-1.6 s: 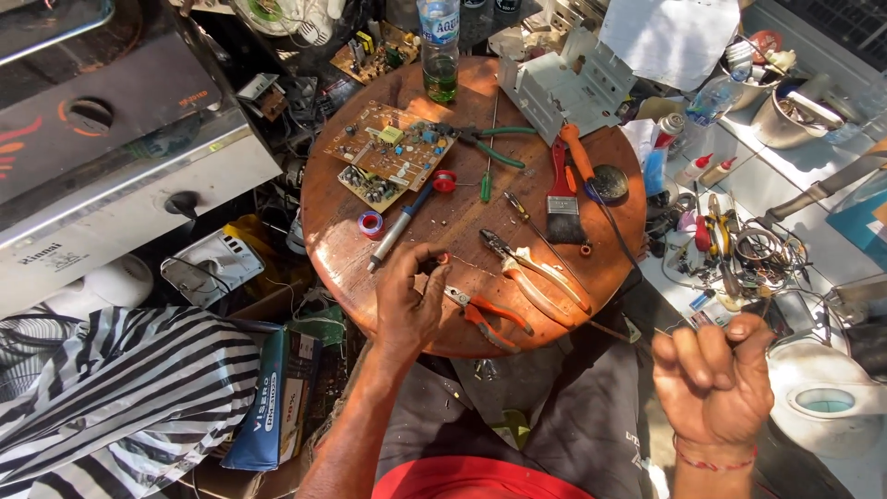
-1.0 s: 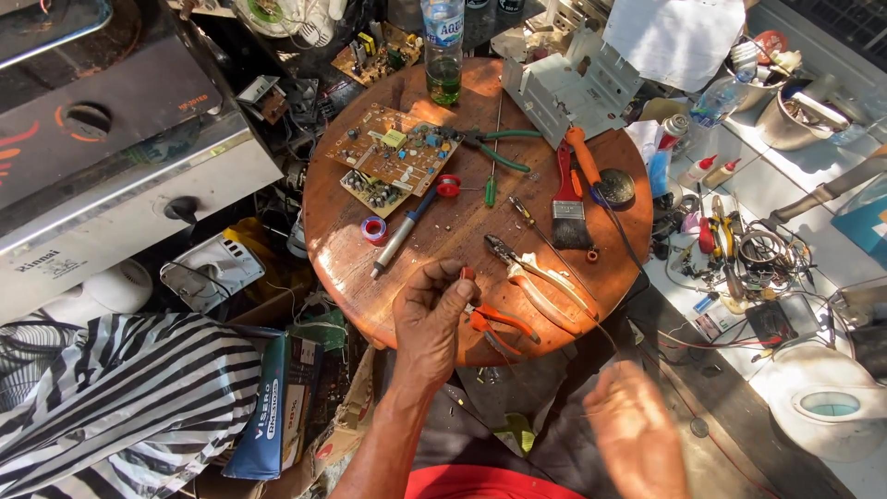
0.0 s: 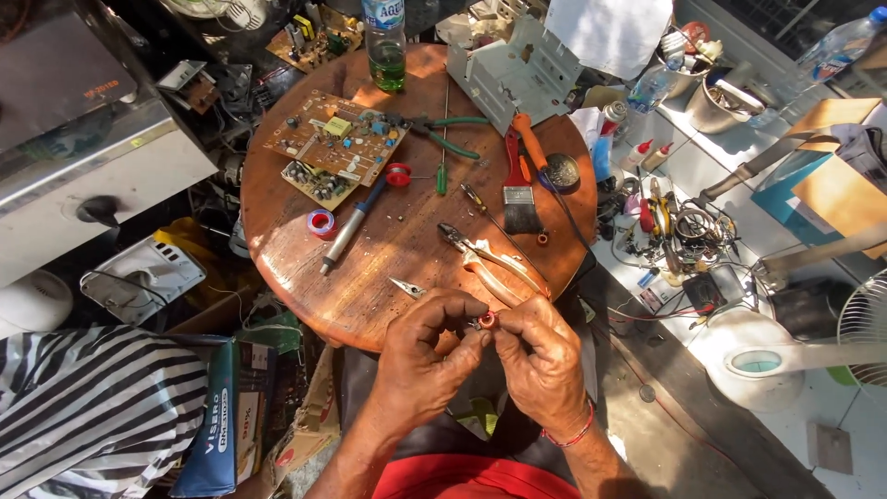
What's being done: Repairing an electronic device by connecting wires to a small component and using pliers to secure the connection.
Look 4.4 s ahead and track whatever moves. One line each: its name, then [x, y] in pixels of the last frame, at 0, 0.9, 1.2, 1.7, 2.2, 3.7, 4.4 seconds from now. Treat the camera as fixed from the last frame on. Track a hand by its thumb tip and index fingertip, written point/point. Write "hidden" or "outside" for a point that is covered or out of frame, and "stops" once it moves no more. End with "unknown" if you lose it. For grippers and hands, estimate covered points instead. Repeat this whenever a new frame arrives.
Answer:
small red ring core: [486, 320] [474, 324] [486, 314] [386, 261] [391, 251] [481, 319] [469, 315]
thin copper wire: [534, 284] [526, 273] [527, 258] [573, 313] [570, 335] [589, 309] [510, 262]
left hand: [485, 331]/[488, 315] [477, 326]/[476, 314] [484, 330]/[480, 314] [391, 273]/[382, 259] [395, 261]/[391, 244] [483, 329]/[485, 314] [467, 330]/[468, 303]
right hand: [495, 328]/[494, 327] [483, 327]/[483, 320] [510, 333]/[514, 331] [800, 307]/[765, 333] [627, 378]/[603, 403] [491, 329]/[490, 322] [480, 320]/[481, 326]

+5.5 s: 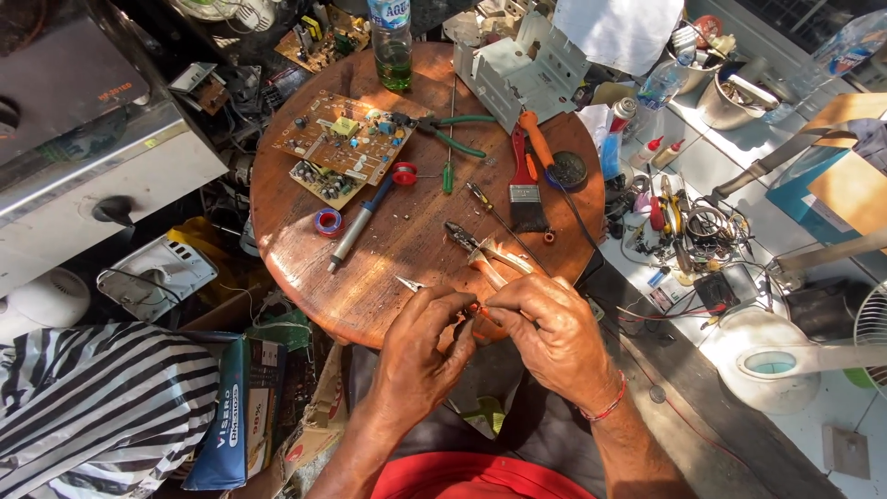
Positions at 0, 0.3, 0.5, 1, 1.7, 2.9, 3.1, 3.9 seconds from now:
small red ring core: [473, 309] [465, 300] [459, 299] [464, 313] [472, 339] hidden hidden hidden
thin copper wire: [520, 263] [539, 253] [494, 296] [507, 280] [487, 340] [480, 400] [469, 399] [383, 361]
left hand: [468, 329]/[474, 299] [462, 315]/[465, 286] [456, 311]/[461, 292] [461, 322]/[469, 306] [407, 349]/[420, 347] [462, 426]/[466, 421] [439, 420]/[447, 416] [357, 348]/[357, 342]
right hand: [491, 311]/[490, 309] [523, 323]/[512, 329] [520, 326]/[508, 302] [512, 318]/[503, 286] [558, 329]/[553, 324] [498, 383]/[481, 374] [518, 375]/[505, 368] [442, 324]/[446, 288]

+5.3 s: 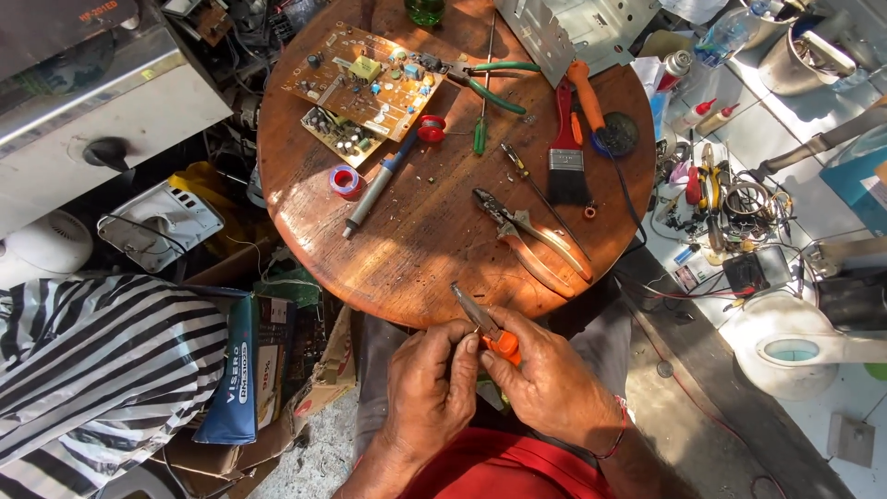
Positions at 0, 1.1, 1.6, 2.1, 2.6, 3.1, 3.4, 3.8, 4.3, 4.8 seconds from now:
thin copper wire: [478, 330] [495, 325] [506, 333] [505, 351] [513, 363] [513, 358] [500, 355] [494, 354] [482, 363] [504, 337]
orange-handled needle-nose pliers: [499, 340] [535, 348] [535, 361] [530, 364] [535, 384] [537, 372] [530, 369] [527, 367] [594, 312] [583, 319]
left hand: [472, 341]/[475, 338] [486, 351]/[495, 355] [492, 358]/[509, 362] [493, 360]/[506, 371] [497, 379]/[517, 390] [494, 377]/[512, 380] [491, 362]/[509, 368] [488, 367]/[508, 366] [453, 387]/[474, 390] [477, 353]/[498, 359]
right hand: [482, 352]/[476, 310] [519, 367]/[515, 310] [519, 380]/[503, 338] [515, 387]/[493, 350] [536, 408]/[512, 396] [529, 396]/[512, 384] [513, 392]/[501, 348] [510, 383]/[503, 340] [578, 334]/[579, 302] [572, 346]/[587, 268]

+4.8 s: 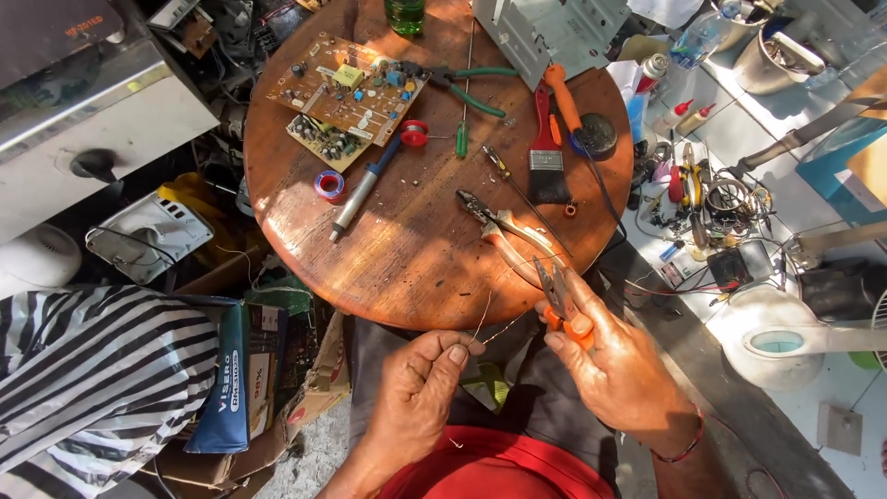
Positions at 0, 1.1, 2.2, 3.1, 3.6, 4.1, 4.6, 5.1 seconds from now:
thin copper wire: [488, 333] [460, 297] [525, 278] [577, 235] [555, 267] [547, 292] [564, 309] [566, 311]
orange-handled needle-nose pliers: [564, 313] [512, 324] [612, 369] [493, 300] [449, 271] stops
left hand: [462, 348]/[483, 354] [440, 305]/[455, 298] [483, 292]/[498, 293] [526, 272]/[540, 280] [492, 281]/[508, 283] [515, 306]/[536, 303] [540, 315]/[559, 313] [539, 320]/[558, 316]
right hand: [555, 340]/[566, 263] [503, 341]/[496, 297] [623, 391]/[612, 344] [496, 337]/[495, 320] [470, 294]/[469, 287] [554, 282]/[553, 277] [569, 302]/[569, 297] [573, 305]/[576, 302]

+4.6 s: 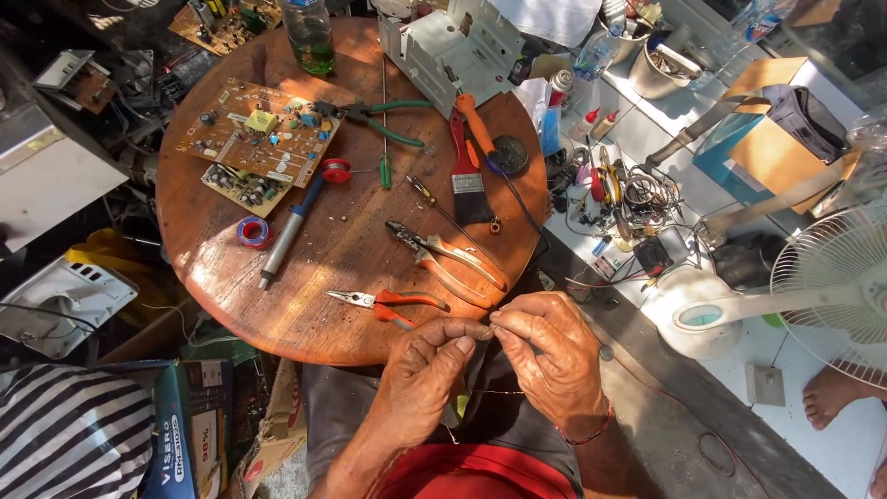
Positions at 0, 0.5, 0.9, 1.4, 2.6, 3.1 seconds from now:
small red ring core: hidden hidden [436, 358] [418, 352] [416, 356] [429, 366]
thin copper wire: [492, 328] [494, 330] [484, 325] [472, 337] [461, 342] [449, 355]
left hand: [471, 337]/[490, 332] [471, 342]/[489, 334] [423, 338]/[444, 317] [426, 355]/[424, 334] [426, 367]/[402, 331] [430, 378]/[416, 345]
right hand: [495, 322]/[494, 317] [499, 324]/[500, 321] [505, 311]/[505, 307] [526, 332]/[525, 324] [477, 380]/[465, 344] [464, 354]/[461, 344]

